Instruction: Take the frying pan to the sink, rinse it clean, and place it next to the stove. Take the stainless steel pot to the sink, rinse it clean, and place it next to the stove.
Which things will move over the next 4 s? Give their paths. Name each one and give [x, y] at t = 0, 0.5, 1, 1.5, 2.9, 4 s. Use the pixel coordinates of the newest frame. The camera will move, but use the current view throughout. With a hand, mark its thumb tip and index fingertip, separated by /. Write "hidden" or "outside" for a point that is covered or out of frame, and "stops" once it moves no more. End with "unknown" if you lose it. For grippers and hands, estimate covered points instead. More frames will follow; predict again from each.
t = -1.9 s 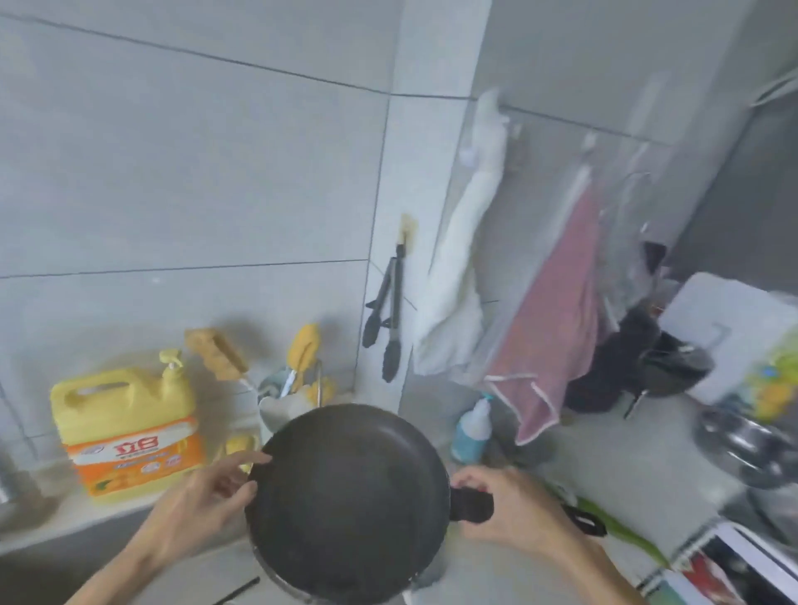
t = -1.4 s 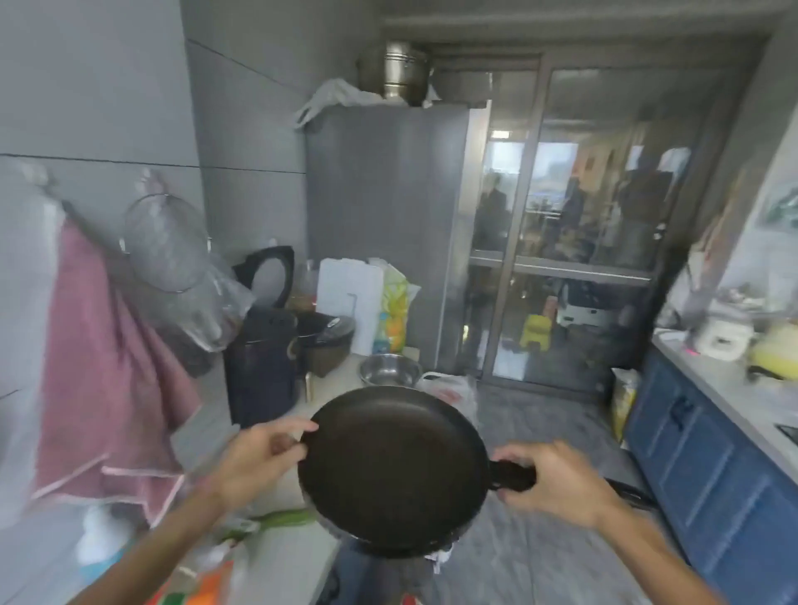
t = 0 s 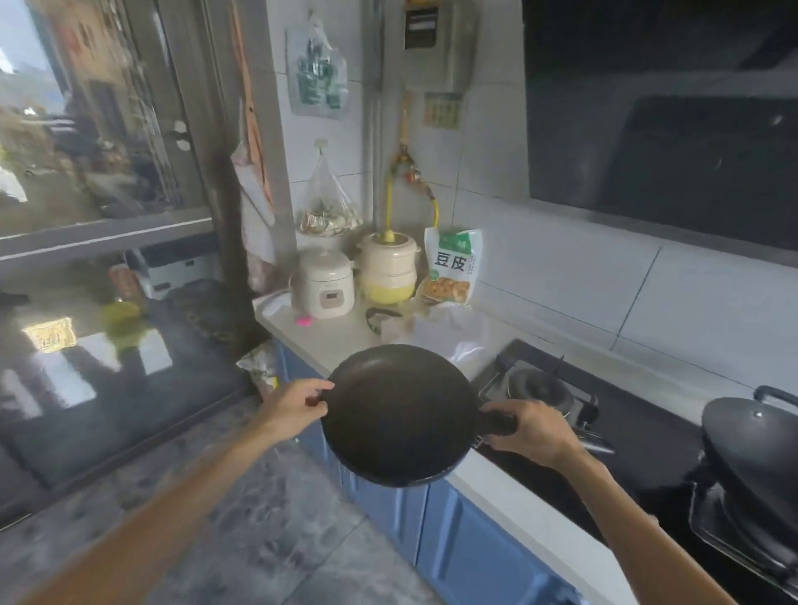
black frying pan: [399, 414] [411, 373] [401, 382] [368, 352] [368, 352] hidden
left hand: [325, 411]/[335, 390] [368, 359]/[377, 352] [370, 362]/[379, 356] [348, 324]/[351, 322] [257, 61]/[283, 72] unknown
right hand: [482, 439]/[476, 413] [454, 399]/[459, 387] [433, 409]/[443, 401] [411, 374]/[432, 365] [303, 76]/outside unknown

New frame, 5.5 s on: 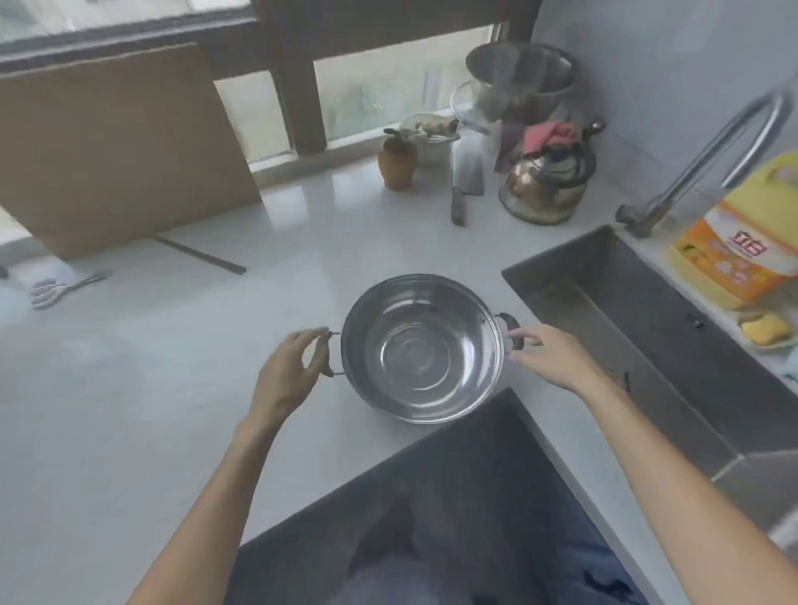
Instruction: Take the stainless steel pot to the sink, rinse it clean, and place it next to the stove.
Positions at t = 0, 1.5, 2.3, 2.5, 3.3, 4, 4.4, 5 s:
stainless steel pot with two black handles: [423, 348] [603, 335] [576, 371] [576, 372] [581, 367] [617, 347] [588, 327] [624, 334]
left hand: [325, 345]/[335, 331] [575, 269]/[599, 259] [591, 282]/[582, 279] [656, 218]/[644, 218] [551, 303]/[551, 310] [554, 307]/[563, 308] [604, 238]/[608, 245] [564, 291]/[566, 292]
right hand: [504, 353]/[502, 339] [694, 381]/[699, 362] [650, 396]/[655, 382] [649, 394]/[655, 376] [649, 395]/[652, 381] [718, 334]/[717, 318] [642, 365]/[647, 349] [728, 343]/[727, 334]

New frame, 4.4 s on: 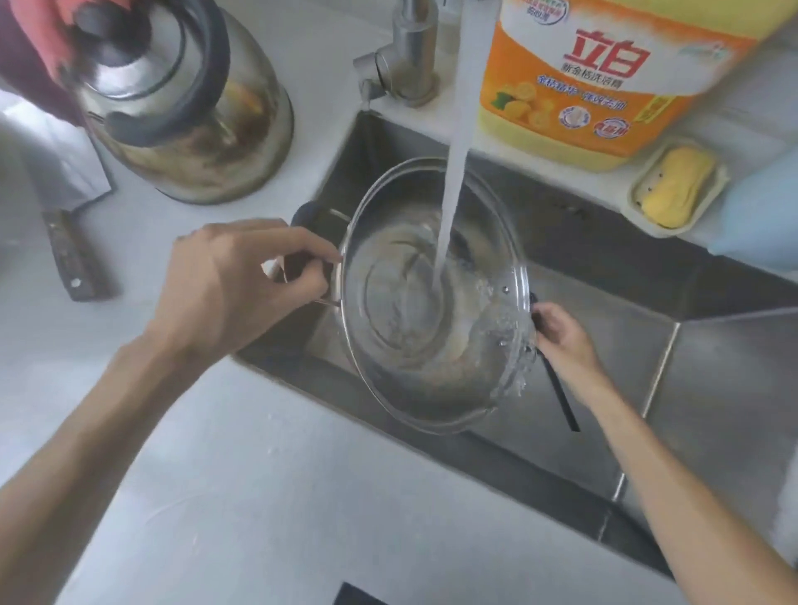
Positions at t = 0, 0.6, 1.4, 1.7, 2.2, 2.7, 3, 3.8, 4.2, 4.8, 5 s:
stainless steel pot with two black handles: [433, 296] [489, 271] [487, 278] [470, 270] [469, 309] [439, 298] [455, 312] [415, 307] [491, 282] [519, 311] [498, 306]
left hand: [310, 256]/[336, 252] [351, 311]/[358, 307] [353, 337]/[357, 331] [326, 288]/[343, 282] [348, 353]/[358, 352] [337, 251]/[353, 231] [326, 334]/[331, 330] [296, 269]/[294, 220] [365, 325]/[345, 323] [370, 295]/[385, 298] [367, 287]/[377, 282]
right hand: [525, 334]/[521, 316] [638, 287]/[631, 274] [637, 256]/[625, 238] [573, 318]/[582, 301] [604, 276]/[589, 253] [521, 325]/[515, 306] [581, 289]/[570, 267] [512, 322]/[506, 305] [616, 298]/[628, 268] [659, 295]/[661, 328] [614, 324]/[623, 305]

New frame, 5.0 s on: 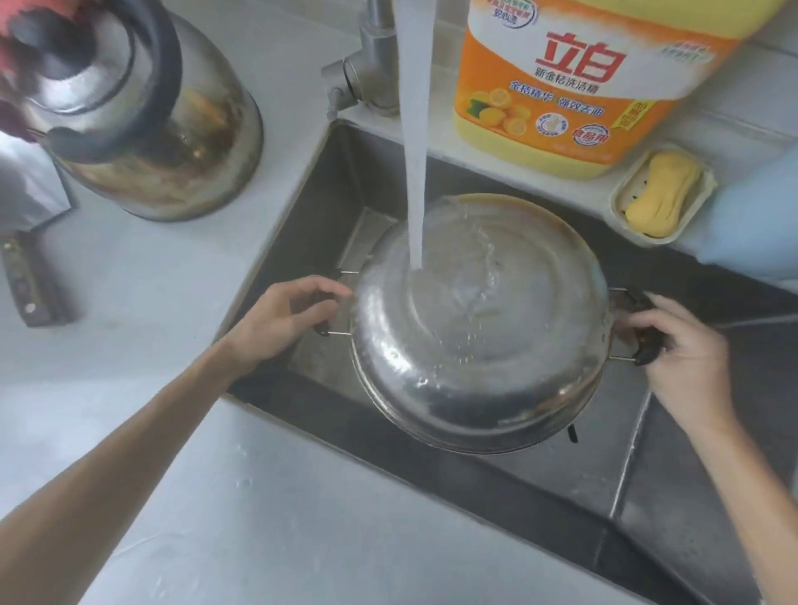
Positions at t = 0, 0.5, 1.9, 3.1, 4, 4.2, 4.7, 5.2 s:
stainless steel pot with two black handles: [480, 322] [425, 316] [465, 289] [440, 327] [442, 324] [441, 322] [442, 322] [454, 339]
left hand: [341, 305]/[352, 299] [275, 290]/[293, 293] [318, 307]/[319, 295] [336, 320]/[343, 300] [341, 118]/[337, 96] [371, 118]/[360, 86] [346, 305]/[355, 297] [329, 339]/[336, 328]
right hand: [602, 338]/[610, 319] [528, 316]/[511, 310] [615, 307]/[586, 335] [533, 355]/[537, 333] [541, 354]/[540, 332] [530, 354]/[537, 336] [536, 354]/[537, 336] [574, 327]/[568, 308]

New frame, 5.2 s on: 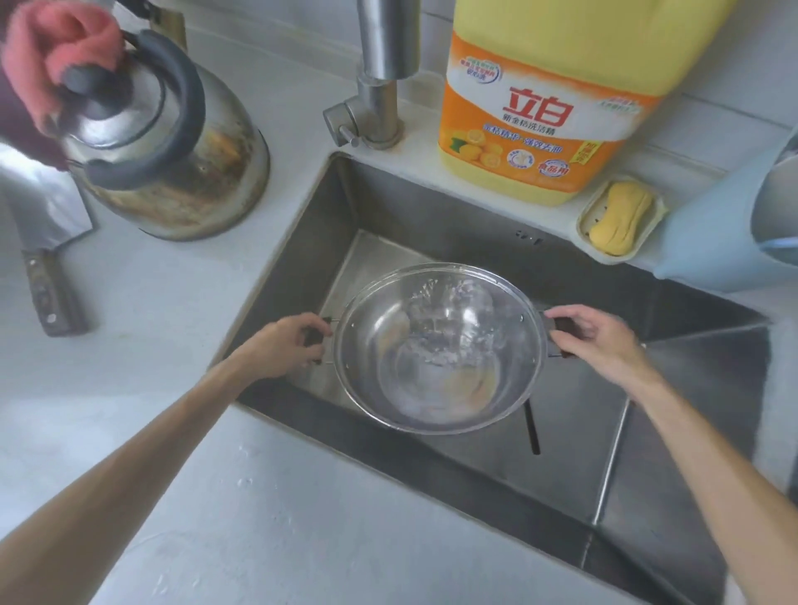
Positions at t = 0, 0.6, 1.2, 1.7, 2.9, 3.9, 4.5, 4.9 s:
stainless steel pot with two black handles: [440, 348] [458, 309] [585, 324] outside hidden hidden hidden hidden
left hand: [326, 349]/[332, 338] [300, 322]/[303, 307] [359, 322]/[366, 313] [369, 218]/[365, 212] unknown
right hand: [549, 336]/[543, 319] [610, 349]/[621, 330] outside outside unknown

